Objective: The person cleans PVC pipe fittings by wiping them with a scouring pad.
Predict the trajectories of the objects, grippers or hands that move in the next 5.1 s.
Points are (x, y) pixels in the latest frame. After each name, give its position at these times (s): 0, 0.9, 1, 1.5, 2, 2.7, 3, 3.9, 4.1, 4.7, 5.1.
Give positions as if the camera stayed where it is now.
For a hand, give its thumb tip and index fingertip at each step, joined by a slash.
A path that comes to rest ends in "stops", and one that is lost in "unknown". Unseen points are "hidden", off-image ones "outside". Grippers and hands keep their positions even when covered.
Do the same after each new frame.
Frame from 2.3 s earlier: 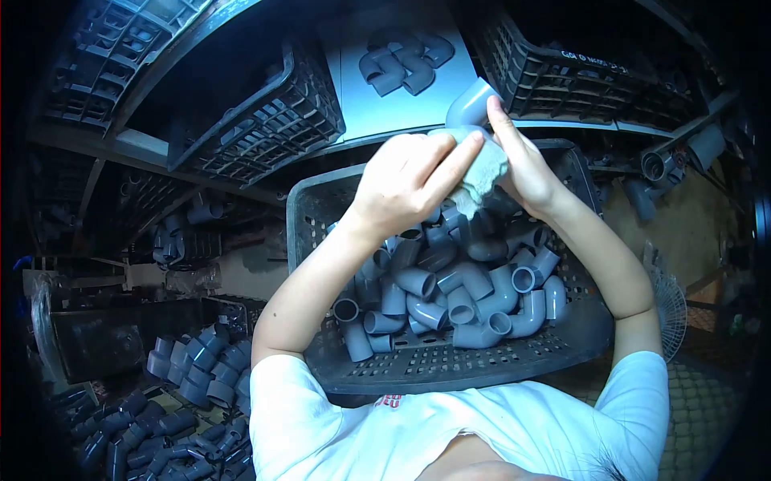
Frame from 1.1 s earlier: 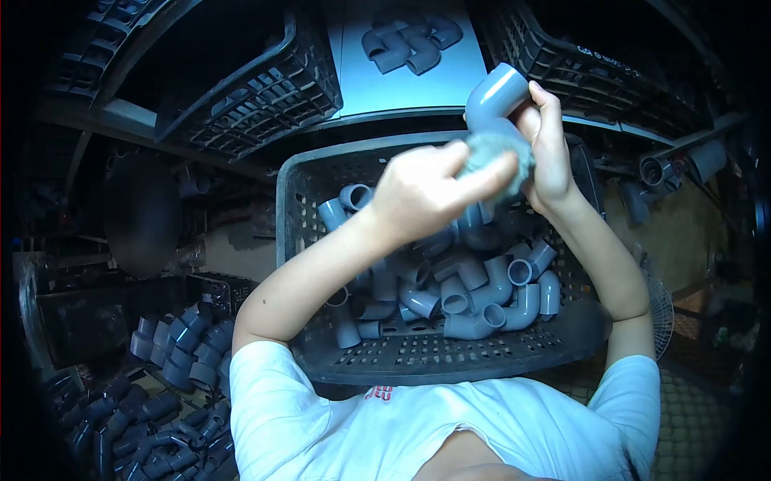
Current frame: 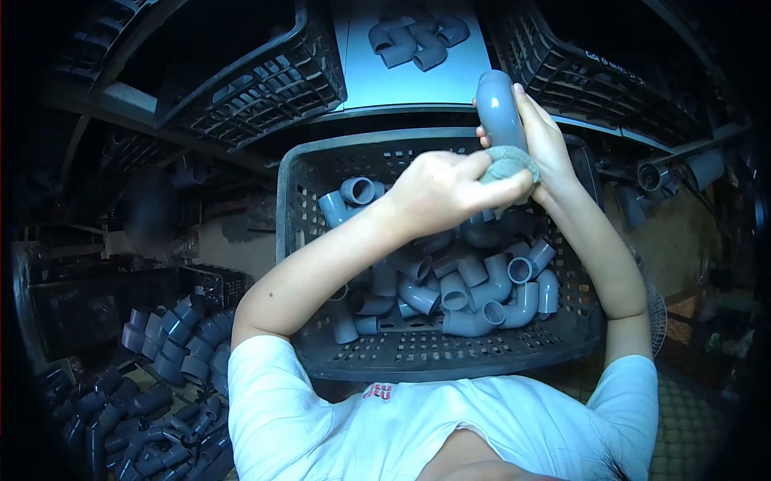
green scouring pad: (508, 171) (482, 127) (493, 147) (489, 128) (493, 139) (493, 138) (487, 127) (495, 147) (483, 135) (504, 149) (508, 158)
gray PVC elbow fitting: (498, 111) (497, 129) (485, 106) (489, 111) (483, 102) (490, 104) (508, 127) (509, 120) (494, 117) (489, 106) (489, 105)
left hand: (484, 182)/(525, 174) (438, 138)/(484, 109) (444, 159)/(497, 136) (448, 136)/(487, 101) (449, 151)/(496, 121) (462, 145)/(506, 128) (458, 144)/(500, 129) (457, 153)/(504, 137) (453, 151)/(491, 123) (458, 162)/(507, 136) (469, 169)/(516, 144)
right hand: (516, 86)/(487, 96) (513, 86)/(480, 74) (523, 83)/(480, 74) (523, 78)/(459, 91) (513, 85)/(472, 96) (516, 86)/(481, 95) (513, 89)/(481, 101) (517, 103)/(483, 110) (510, 94)/(472, 106) (523, 84)/(478, 102) (523, 83)/(472, 101)

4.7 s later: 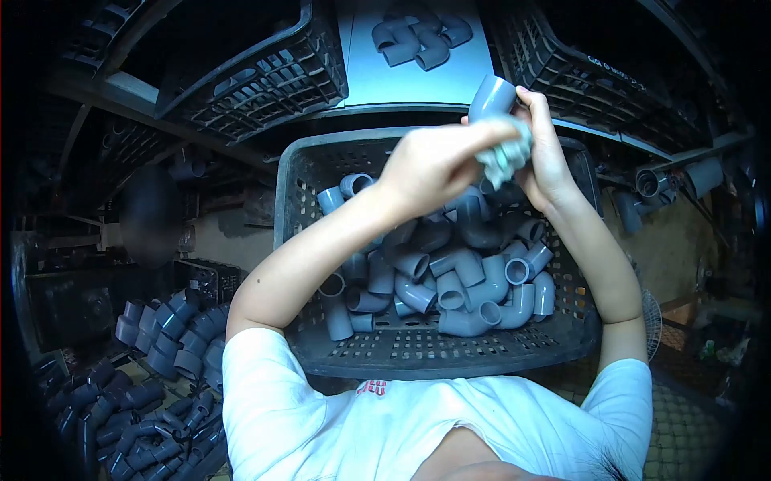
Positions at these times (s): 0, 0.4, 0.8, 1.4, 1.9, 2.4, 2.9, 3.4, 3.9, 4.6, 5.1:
green scouring pad: (506, 149) (509, 158) (502, 145) (511, 171) (488, 139) (476, 115) (502, 155) (495, 141) (465, 114) (493, 132) (495, 134)
gray PVC elbow fitting: (492, 106) (492, 105) (493, 99) (487, 112) (493, 102) (504, 144) (502, 102) (486, 93) (488, 94) (462, 94) (467, 89)
left hand: (460, 160)/(510, 136) (471, 168)/(518, 145) (467, 158)/(511, 135) (476, 183)/(520, 173) (437, 147)/(490, 124) (438, 132)/(481, 98) (469, 171)/(512, 149) (466, 157)/(508, 144) (422, 124)/(467, 94) (448, 150)/(495, 114) (454, 147)/(500, 118)
right hand: (527, 85)/(481, 102) (527, 85)/(475, 100) (522, 95)/(495, 93) (524, 85)/(494, 77) (515, 89)/(483, 94) (514, 99)/(476, 117) (531, 83)/(481, 94) (513, 100)/(492, 82) (517, 110)/(487, 74) (479, 162)/(477, 73) (499, 145)/(484, 78)

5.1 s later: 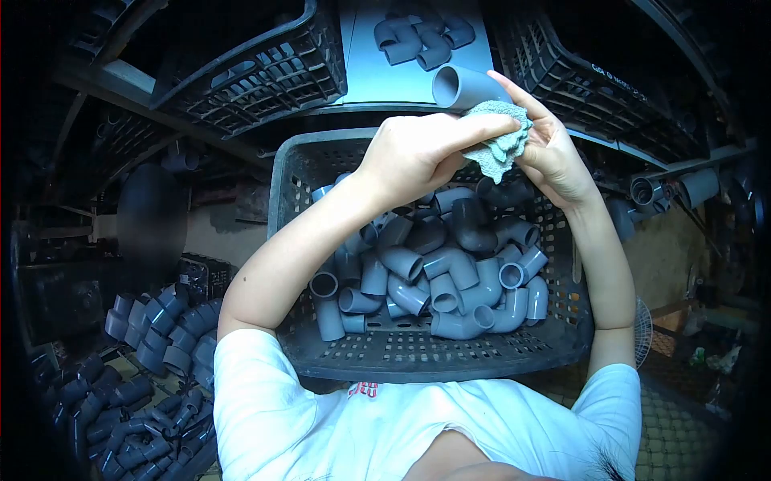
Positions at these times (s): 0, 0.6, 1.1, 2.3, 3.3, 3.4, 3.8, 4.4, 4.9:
green scouring pad: (498, 138) (499, 134) (466, 107) (399, 43) (423, 63) (439, 60) (430, 57) (458, 69) (457, 67)
gray PVC elbow fitting: (471, 91) (463, 100) (490, 117) (456, 29) hidden hidden hidden hidden hidden
gray PVC elbow fitting: (470, 230) (470, 230) (470, 230) hidden (464, 212) (463, 211) (497, 141) (449, 69) (489, 82)
left hand: (455, 149)/(503, 122) (465, 155)/(503, 115) (433, 112)/(476, 81) (391, 53)/(389, 21) (404, 18)/outside (427, 22)/outside (425, 69)/(433, 36) (415, 78)/(449, 39) (426, 87)/(461, 40)
right hand: (501, 149)/(488, 81) (485, 153)/(481, 88) (488, 141)/(482, 93) (451, 24)/(462, 28) (458, 243)/(486, 223) (463, 246)/(481, 215) (504, 118)/(473, 113) (457, 94)/(446, 51) (464, 104)/(471, 47)

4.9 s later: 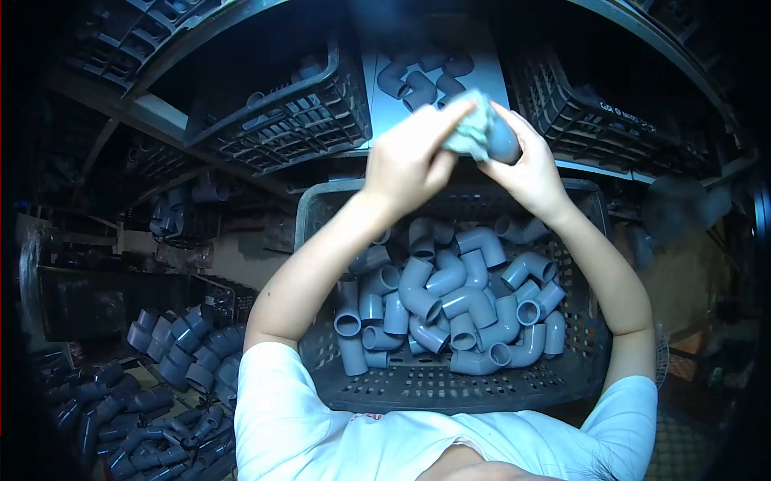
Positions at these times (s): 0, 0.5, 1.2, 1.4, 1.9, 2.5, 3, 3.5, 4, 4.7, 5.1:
green scouring pad: (470, 126) (500, 158) (436, 109) (450, 118) (430, 110) (432, 112) (423, 104) (452, 102) (497, 153) (504, 172) (485, 136)
gray PVC elbow fitting: (500, 138) (477, 120) (455, 126) (465, 145) (456, 132) (449, 133) (447, 123) (475, 112) (476, 120) (477, 130) (505, 118)
left hand: (442, 145)/(473, 100) (466, 171)/(504, 130) (474, 137)/(439, 99) (476, 133)/(463, 111) (449, 117)/(443, 107) (451, 118)/(448, 107) (453, 115)/(439, 101) (469, 138)/(447, 93) (462, 156)/(479, 114) (474, 182)/(517, 155) (458, 142)/(493, 111)
right hand: (478, 159)/(484, 101) (482, 163)/(492, 97) (472, 194)/(485, 108) (499, 270)/(501, 186) unknown

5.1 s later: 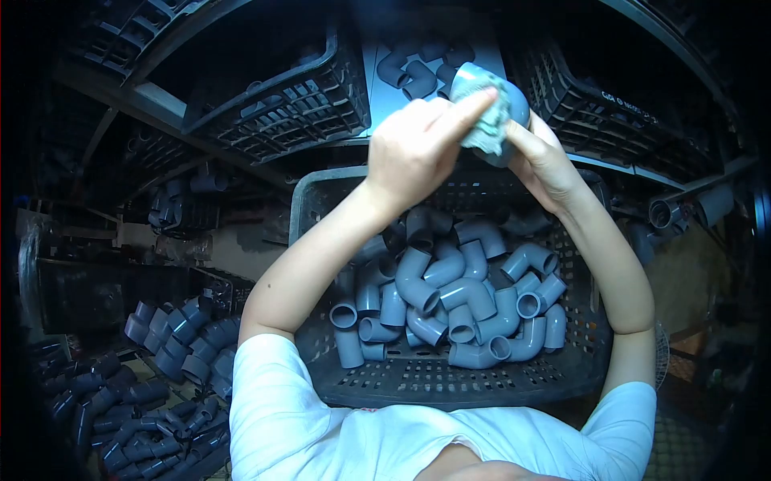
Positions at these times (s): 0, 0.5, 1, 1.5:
green scouring pad: (484, 118) (475, 113) (493, 140) (496, 139)
gray PVC elbow fitting: (504, 96) (498, 117) (472, 112) (486, 111)
left hand: (456, 124)/(492, 91) (439, 130)/(479, 88) (460, 150)/(504, 118) (467, 147)/(514, 127)
right hand: (495, 111)/(482, 97) (516, 95)/(479, 100) (509, 109)/(472, 116) (515, 111)/(482, 116)

